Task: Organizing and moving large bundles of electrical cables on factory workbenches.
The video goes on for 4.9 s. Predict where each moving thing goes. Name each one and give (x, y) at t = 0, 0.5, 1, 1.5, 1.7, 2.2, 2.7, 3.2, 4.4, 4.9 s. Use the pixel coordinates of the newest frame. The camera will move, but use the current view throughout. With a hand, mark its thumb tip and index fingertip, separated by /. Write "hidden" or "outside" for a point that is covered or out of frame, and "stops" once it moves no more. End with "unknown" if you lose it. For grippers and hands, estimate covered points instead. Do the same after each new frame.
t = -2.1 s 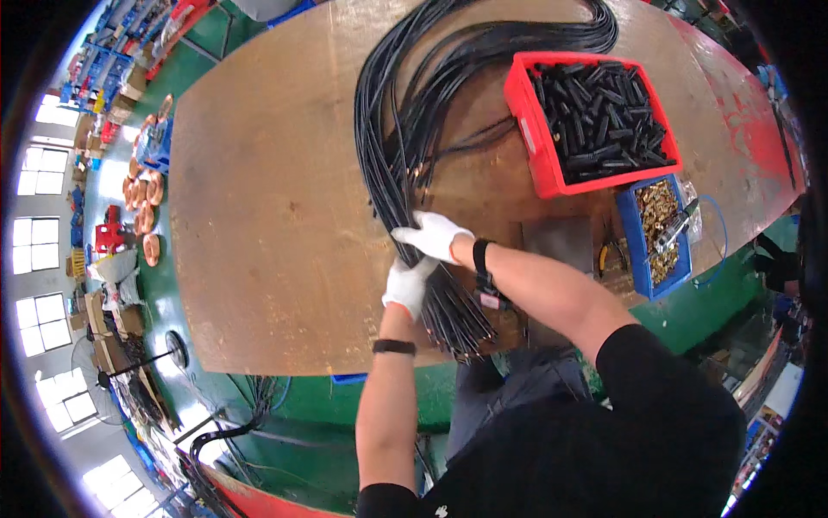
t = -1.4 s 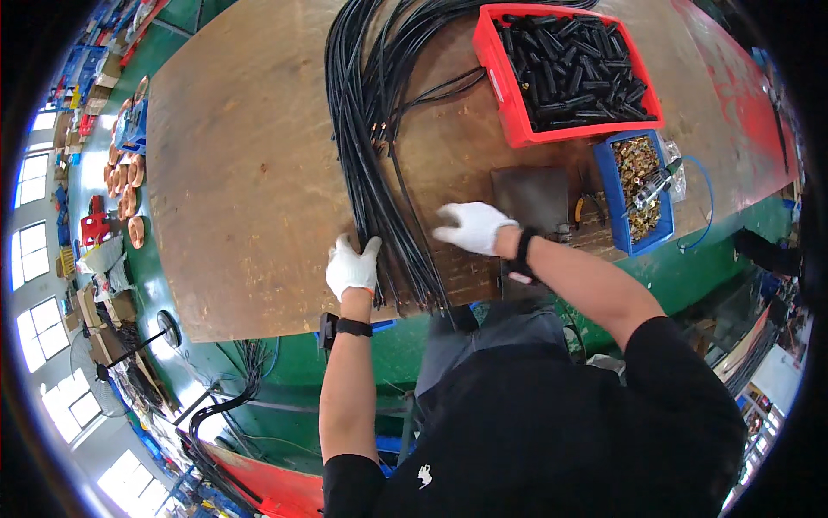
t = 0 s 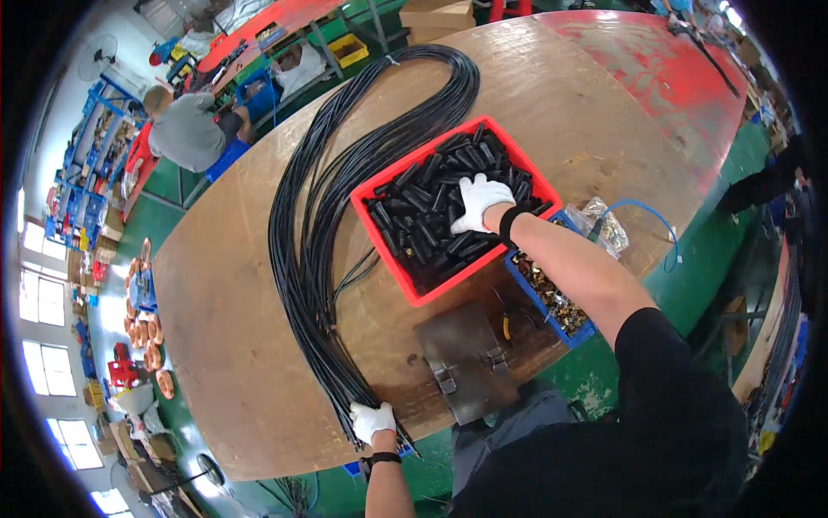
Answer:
bundle of long black cables: (295, 291) (300, 305) (302, 313) (299, 313) (299, 318) (303, 328) stops
handful of black plastic sleeves: hidden hidden (443, 208) (445, 214) (437, 207) (416, 385) (440, 419) (449, 431) (396, 384) (450, 408)
left hand: (383, 407)/(355, 408) (388, 397)/(366, 400) (385, 399)/(379, 395) (383, 396)/(378, 393) (377, 401)/(378, 396) (376, 398)/(378, 397) (381, 397)/(382, 391) (384, 392)/(385, 387) (379, 390)/(386, 386) (386, 392)/(388, 384)
right hand: (457, 228)/(470, 185) (450, 232)/(448, 204) (452, 221)/(447, 200) (442, 228)/(441, 208) (429, 217)/(435, 195) (406, 397)/(409, 391) (436, 436)/(440, 421) (442, 448)/(449, 440) (388, 394)/(390, 383) (443, 426)/(449, 403)

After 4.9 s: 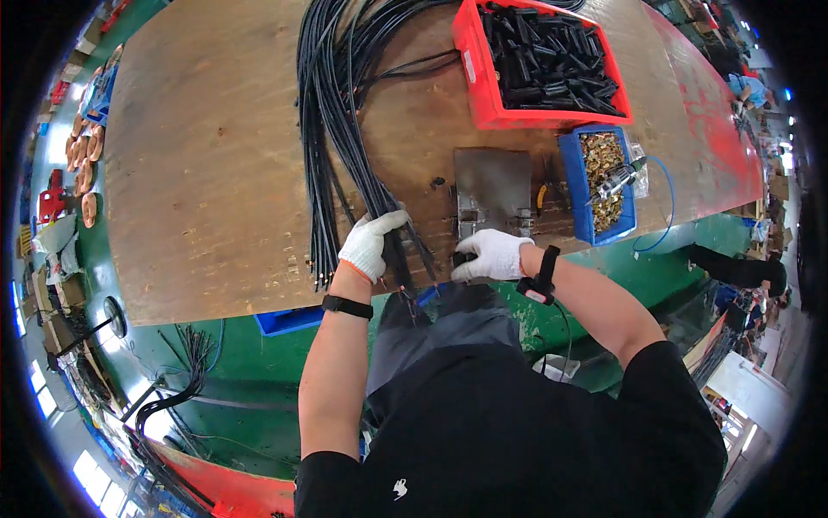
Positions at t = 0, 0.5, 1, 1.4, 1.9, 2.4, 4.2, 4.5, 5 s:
handful of black plastic sleeves: (464, 260) (474, 283) (430, 202) (419, 165) (434, 214) (465, 259) (427, 213) (436, 216) (453, 240)
right hand: (456, 279)/(458, 256) (466, 307)/(470, 284) (412, 225)/(431, 218) (395, 150)/(402, 152) (411, 222)/(415, 219) (458, 277)/(457, 254) (397, 175)/(397, 189) (411, 179)/(404, 192) (434, 250)/(435, 244)

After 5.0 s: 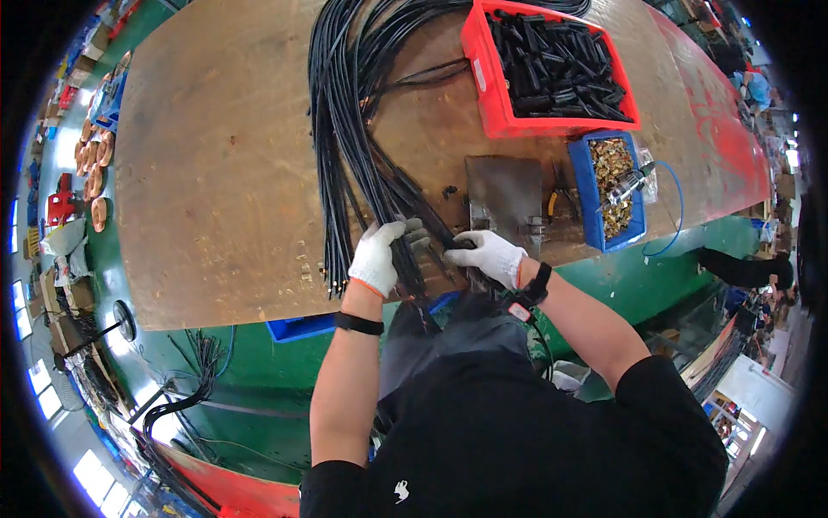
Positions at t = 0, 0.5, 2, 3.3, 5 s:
bundle of long black cables: (336, 117) (340, 114) (334, 114) (340, 108) (320, 71)
handful of black plastic sleeves: (466, 247) (480, 291) (438, 217) (495, 305) hidden
left hand: (400, 223)/(407, 216) (412, 220)/(410, 212) (407, 219)/(411, 216) (420, 213)/(421, 208) (406, 208)/(411, 203)
right hand: (447, 258)/(447, 251) (471, 308)/(470, 285) (426, 217)/(423, 212) (490, 319)/(480, 300) (431, 173)/(430, 181)

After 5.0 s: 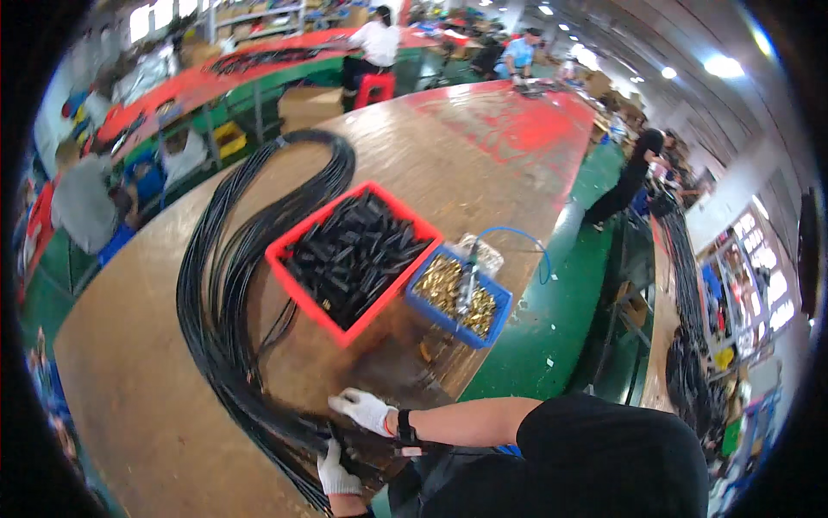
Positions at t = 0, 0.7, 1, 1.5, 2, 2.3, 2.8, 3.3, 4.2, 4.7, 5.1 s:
bundle of long black cables: (211, 363) (230, 383) (232, 386) (239, 388) (238, 384) (238, 382) (237, 388) (243, 395) (241, 390) (237, 391) (226, 383)
handful of black plastic sleeves: hidden (357, 410) (343, 417) (410, 442) (432, 440) (432, 436) (404, 434) (337, 420) (413, 446) (345, 434) hidden
left hand: (331, 434)/(333, 427) (330, 430)/(334, 426) (329, 438)/(334, 433) (337, 432)/(337, 429) (341, 427)/(339, 425) (342, 428)/(338, 425) (350, 425)/(345, 426) (323, 451)/(329, 447) (336, 435)/(334, 433) (327, 437)/(330, 436) (313, 466)/(317, 459)
right hand: (330, 400)/(336, 402) (357, 412)/(346, 404) (337, 425)/(334, 423) (412, 457)/(400, 445) (435, 453)/(423, 442) (434, 449)/(427, 441) (399, 447)/(396, 443) (333, 423)/(332, 421) (415, 459)/(404, 449) (342, 442)/(341, 433) (345, 364)/(344, 353)

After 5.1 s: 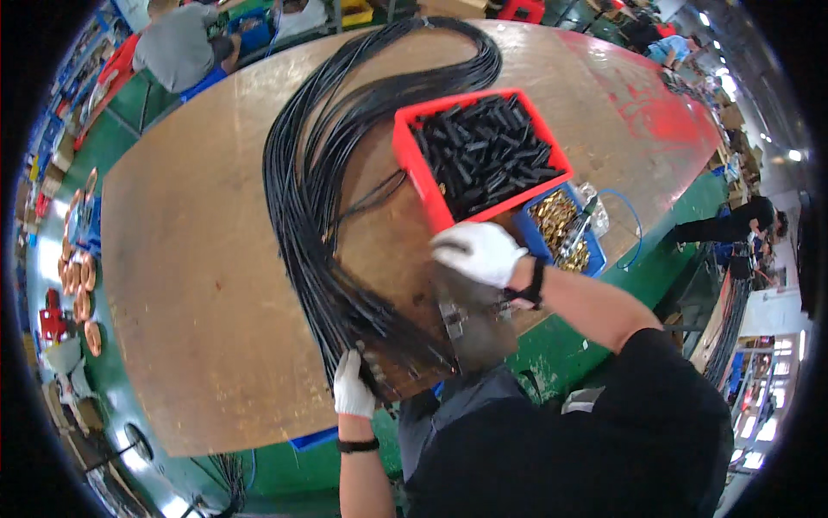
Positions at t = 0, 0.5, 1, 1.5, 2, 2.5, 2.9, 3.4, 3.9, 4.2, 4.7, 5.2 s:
bundle of long black cables: (294, 240) (304, 198) (298, 225) (297, 231) (292, 220) (303, 245) (303, 246) (310, 256) (313, 250) (312, 249) (309, 251) (307, 255)
handful of black plastic sleeves: hidden hidden (494, 157) (503, 146) (424, 236) (396, 315) (393, 322) (466, 340) (484, 354) (477, 347) (392, 278) (416, 320)
left hand: (353, 352)/(360, 345) (364, 338)/(375, 342) (369, 328)/(377, 328) (359, 333)/(370, 333) (372, 315)/(391, 317) (379, 328)/(381, 325) (376, 329)/(383, 325) (390, 328)/(390, 322) (392, 324)/(391, 318) (401, 322)/(399, 318) (381, 335)/(384, 333) (389, 340)/(391, 330)
right hand: (441, 256)/(441, 244) (483, 209)/(461, 176) (491, 173)/(487, 150) (491, 158)/(491, 144) (424, 257)/(422, 225) (391, 338)/(385, 314) (391, 344)/(382, 320) (464, 363)/(451, 342) (487, 378)/(470, 357) (477, 373)/(462, 354) (379, 302)/(381, 279) (410, 331)/(402, 317)

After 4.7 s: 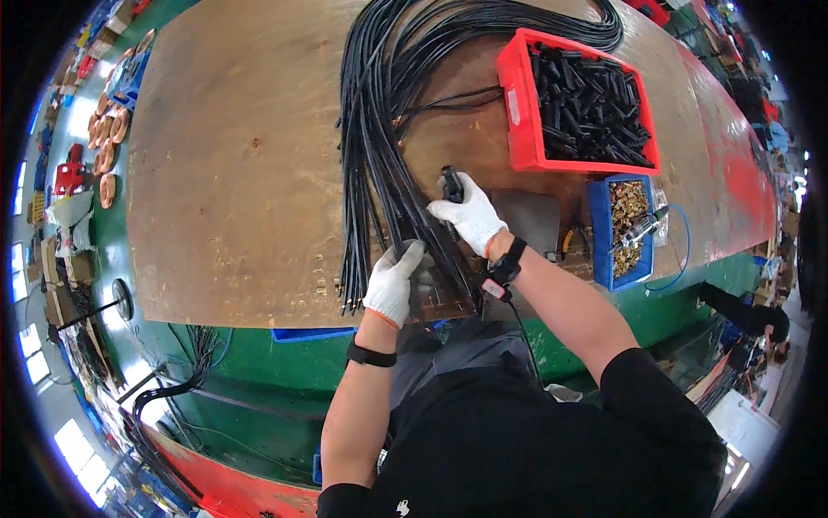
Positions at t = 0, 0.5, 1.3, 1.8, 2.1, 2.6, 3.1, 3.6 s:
handful of black plastic sleeves: (452, 188) (465, 242) (520, 303) (508, 303) (493, 298) (475, 306) (459, 297) (458, 278)
left hand: (419, 246)/(422, 245) (427, 253)/(432, 244) (445, 241)/(447, 237) (452, 239)/(454, 234) (449, 242)/(449, 236) (441, 249)/(442, 247) (437, 249)/(440, 253) (433, 250)/(436, 258)
right hand: (429, 209)/(438, 186) (454, 251)/(451, 233) (509, 324)/(502, 304) (503, 323)/(502, 299) (484, 320)/(479, 301) (463, 326)/(459, 307) (445, 318)/(449, 296) (439, 293)/(444, 272)

